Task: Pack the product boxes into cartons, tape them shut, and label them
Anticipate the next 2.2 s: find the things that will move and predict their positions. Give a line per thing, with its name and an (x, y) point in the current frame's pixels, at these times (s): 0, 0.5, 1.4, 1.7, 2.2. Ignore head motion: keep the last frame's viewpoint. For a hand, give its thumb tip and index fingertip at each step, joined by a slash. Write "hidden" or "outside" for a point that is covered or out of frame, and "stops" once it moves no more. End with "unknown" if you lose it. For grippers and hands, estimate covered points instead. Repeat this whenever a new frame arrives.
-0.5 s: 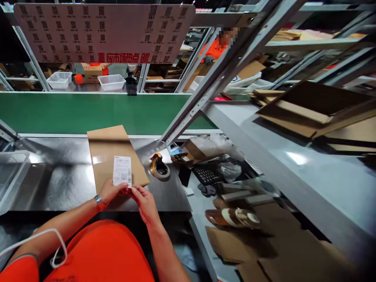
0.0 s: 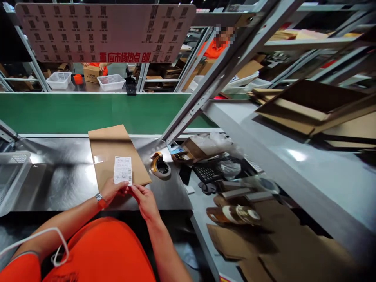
white shipping label: (123, 171) (122, 168) (127, 175) (127, 176) (133, 178)
left hand: (130, 182)/(128, 184) (129, 179)/(127, 180) (122, 184)/(126, 186) (122, 185)/(125, 186) (127, 187)/(128, 187)
right hand: (131, 186)/(129, 184) (129, 183)/(127, 182) (122, 183)/(121, 185) (121, 187)/(119, 190) (126, 185)/(122, 187)

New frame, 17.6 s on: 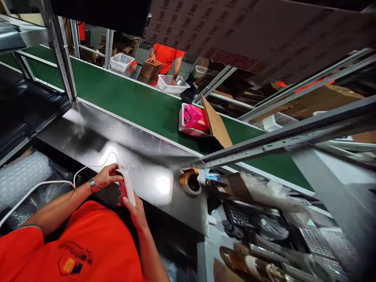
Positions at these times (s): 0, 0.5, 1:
left hand: (121, 177)/(122, 171) (124, 165)/(126, 165) (123, 167)/(126, 171)
right hand: (124, 196)/(122, 186) (133, 192)/(121, 190) (132, 195)/(120, 192)

